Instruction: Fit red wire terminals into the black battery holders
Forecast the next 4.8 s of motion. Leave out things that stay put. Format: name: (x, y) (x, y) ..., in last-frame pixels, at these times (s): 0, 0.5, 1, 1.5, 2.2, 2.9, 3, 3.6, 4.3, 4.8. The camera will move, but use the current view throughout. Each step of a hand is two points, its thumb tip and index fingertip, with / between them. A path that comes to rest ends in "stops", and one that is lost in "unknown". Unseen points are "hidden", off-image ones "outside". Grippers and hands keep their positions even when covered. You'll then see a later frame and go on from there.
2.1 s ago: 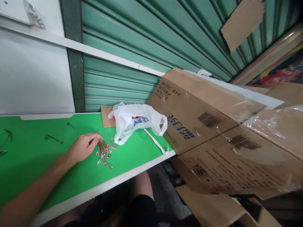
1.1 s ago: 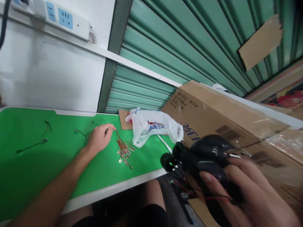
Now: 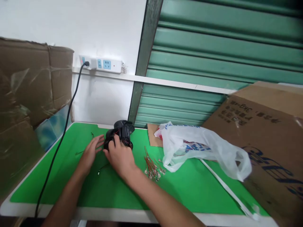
bunch of black battery holders: (120, 134) (119, 139) (119, 139) (119, 141) (124, 139) (122, 142) (121, 143) (123, 146) (127, 147) (124, 146)
black ribbed battery holder: hidden hidden hidden hidden (112, 145) (123, 171) (120, 170) (114, 169) (106, 175) (94, 207)
thin dark wire with terminal: hidden hidden (101, 172) hidden hidden hidden (90, 171) stops
left hand: (97, 136)/(104, 135) (102, 167)/(100, 159) (100, 176)/(102, 176) unknown
right hand: (105, 150)/(110, 146) (104, 155)/(109, 149) (106, 156)/(110, 150) (105, 157)/(110, 150) (110, 164)/(110, 145) (129, 154)/(125, 139) (128, 151)/(125, 140) (130, 151)/(125, 144) (139, 153)/(132, 147) (126, 166)/(119, 164)

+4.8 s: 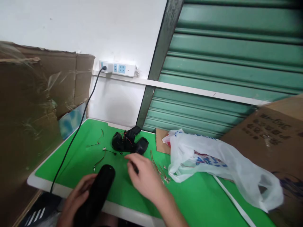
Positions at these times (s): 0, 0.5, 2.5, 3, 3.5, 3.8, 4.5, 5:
bunch of black battery holders: (130, 143) (130, 143) (113, 143) stops
black ribbed battery holder: (97, 194) (69, 193) hidden (146, 153) (148, 148) (149, 145) stops
red wire with metal terminal: (109, 151) (104, 150) hidden (162, 139) (153, 142) (153, 142) (151, 145) (151, 144)
left hand: (89, 186)/(94, 177) (64, 185)/(69, 174) unknown
right hand: (130, 164)/(123, 160) (104, 154)/(106, 152) (123, 140)/(120, 141) (160, 132)/(159, 134) (154, 143)/(151, 144) (153, 144)/(151, 144) stops

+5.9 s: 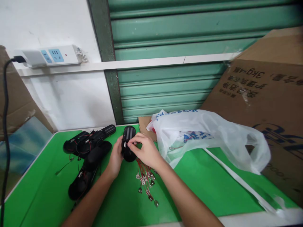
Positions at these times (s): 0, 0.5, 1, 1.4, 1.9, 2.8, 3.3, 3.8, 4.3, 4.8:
black ribbed battery holder: (129, 144) (129, 144) (129, 142) (129, 141) (126, 142) (123, 142) (128, 147) (125, 144) (119, 141) (120, 141)
left hand: (122, 137)/(129, 135) (123, 137)/(130, 134) (128, 145)/(128, 134) (130, 141)/(129, 133) (125, 140)/(124, 134) (121, 142)/(121, 134) (128, 146)/(130, 139) (124, 144)/(124, 136) (119, 143)/(120, 135) (119, 142)/(120, 136)
right hand: (130, 143)/(127, 146) (129, 144)/(127, 147) (129, 143)/(127, 144) (132, 143)/(128, 142) (136, 142)/(136, 145) (138, 143)/(137, 143) (140, 135)/(142, 127) (134, 142)/(135, 133) (127, 149)/(130, 141) (130, 146)/(130, 144)

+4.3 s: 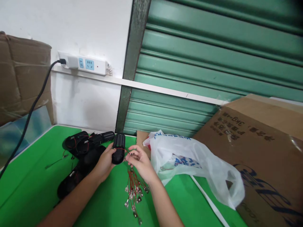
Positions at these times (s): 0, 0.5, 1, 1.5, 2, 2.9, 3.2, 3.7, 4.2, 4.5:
black ribbed battery holder: (118, 149) (119, 149) (120, 150) (118, 147) (119, 149) (117, 150) (117, 150) (119, 150) (123, 154) (124, 155)
left hand: (118, 150)/(119, 143) (118, 150)/(119, 143) (118, 148)/(119, 142) (118, 147)/(117, 141) (120, 149)/(119, 142) (117, 149)/(117, 144) (117, 148)/(115, 144) (118, 149)/(116, 143) (124, 154)/(125, 145) (125, 154)/(127, 145)
right hand: (125, 158)/(129, 152) (128, 156)/(128, 154) (129, 155)/(129, 153) (131, 153)/(132, 151) (131, 152)/(137, 147) (126, 151)/(131, 153) (126, 151)/(130, 154) (126, 154)/(131, 156) (129, 152)/(126, 150) (127, 154)/(124, 153)

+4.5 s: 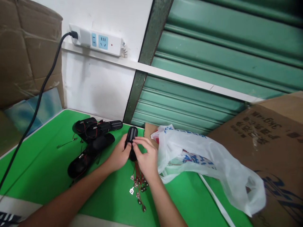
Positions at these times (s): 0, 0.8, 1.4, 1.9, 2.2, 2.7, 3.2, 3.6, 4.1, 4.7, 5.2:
red wire with metal terminal: (132, 143) (133, 144) (136, 143) (136, 143) (135, 143) (134, 143) hidden hidden hidden hidden (134, 148)
left hand: (133, 142)/(135, 134) (130, 144)/(137, 136) (131, 144)/(137, 136) (132, 144)/(138, 139) (131, 145)/(137, 139) (131, 144)/(137, 139) (130, 145)/(136, 140) (131, 146)/(137, 137) (131, 143)/(136, 135) (131, 146)/(135, 136) (132, 142)/(133, 130)
right hand: (135, 143)/(132, 142) (136, 145)/(132, 144) (137, 145)/(137, 137) (138, 145)/(137, 138) (137, 146)/(135, 140) (135, 145)/(133, 140) (135, 145)/(130, 145) (135, 146)/(130, 147) (134, 143)/(134, 146) (135, 146)/(134, 151) (141, 140)/(142, 130)

